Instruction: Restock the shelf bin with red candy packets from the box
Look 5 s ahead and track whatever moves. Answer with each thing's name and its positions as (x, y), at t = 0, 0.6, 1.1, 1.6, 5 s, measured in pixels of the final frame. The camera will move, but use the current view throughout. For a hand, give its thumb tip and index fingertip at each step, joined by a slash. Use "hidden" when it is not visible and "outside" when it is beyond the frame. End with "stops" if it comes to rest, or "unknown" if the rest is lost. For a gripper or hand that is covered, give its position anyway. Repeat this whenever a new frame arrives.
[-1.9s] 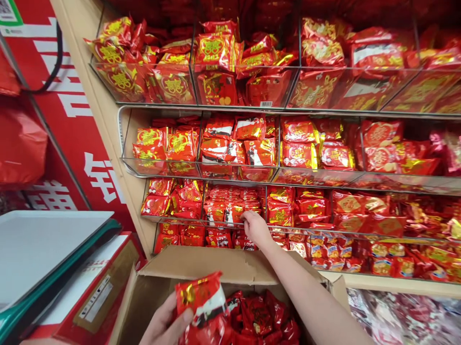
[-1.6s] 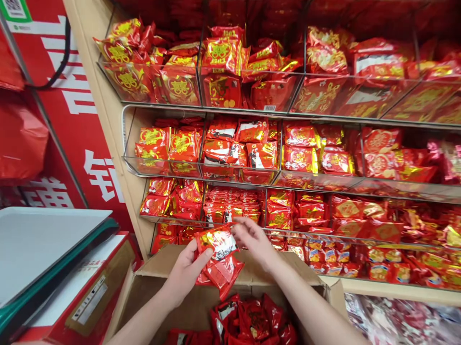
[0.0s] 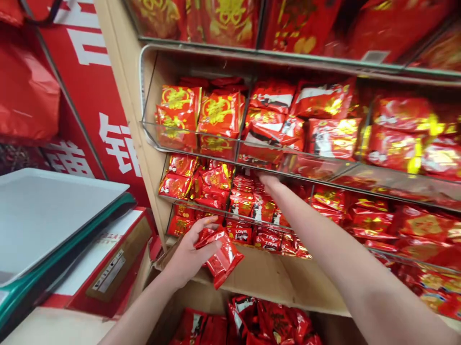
bunch of red candy packets: (221, 255) (219, 252) (219, 253) (226, 246) (232, 255)
left hand: (221, 240)/(218, 220) (217, 238)/(216, 225) (214, 237)/(205, 212) (221, 218)/(228, 222) (232, 245)/(228, 222)
right hand: (253, 169)/(253, 167) (248, 170)/(253, 167) (244, 201)/(244, 203) (267, 235)/(267, 228) (253, 165)/(255, 161)

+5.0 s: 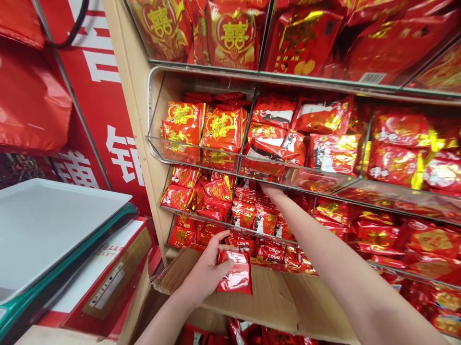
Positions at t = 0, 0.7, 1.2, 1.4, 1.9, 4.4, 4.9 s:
bunch of red candy packets: (235, 271) (236, 267) (241, 262) (239, 258) (243, 267) (237, 271) (238, 272)
left hand: (235, 260)/(230, 235) (238, 265)/(232, 234) (234, 257)/(233, 239) (235, 262)/(227, 235) (240, 263)/(235, 241) (234, 262)/(237, 253) (233, 262)/(237, 252)
right hand: (256, 176)/(257, 171) (250, 266)/(250, 240) (258, 277)/(246, 260) (261, 272)/(254, 245) (249, 273)/(254, 246) unknown

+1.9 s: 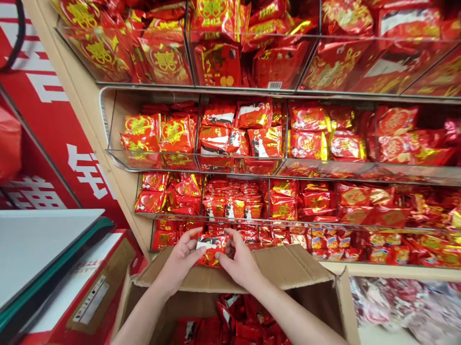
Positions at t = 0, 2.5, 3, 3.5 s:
left hand: (206, 247)/(204, 231) (203, 248)/(206, 241) (203, 248)/(206, 240) (201, 242)/(200, 232)

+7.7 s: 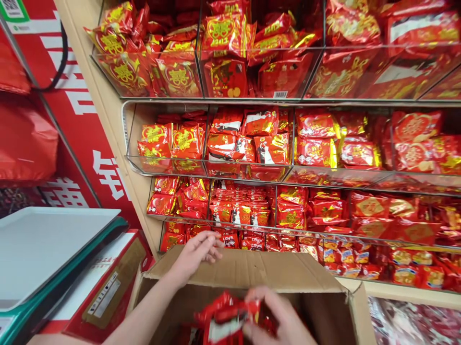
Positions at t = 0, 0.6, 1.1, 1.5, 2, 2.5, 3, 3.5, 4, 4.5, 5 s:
red candy packet: hidden (214, 231) (220, 238) (222, 241) (227, 249) (233, 241) (237, 192) hidden hidden hidden hidden
red candy packet: hidden (244, 228) (239, 238) (253, 241) (233, 244) (236, 237) (238, 190) hidden hidden hidden hidden
left hand: (216, 236)/(223, 239) (210, 224)/(214, 221) (215, 230)/(221, 228) (218, 236)/(215, 226) (224, 241)/(223, 232) (224, 238)/(226, 229) (214, 253)/(219, 248) (213, 254)/(219, 254) (214, 252)/(217, 253) (219, 254)/(220, 252) (218, 255)/(220, 254)

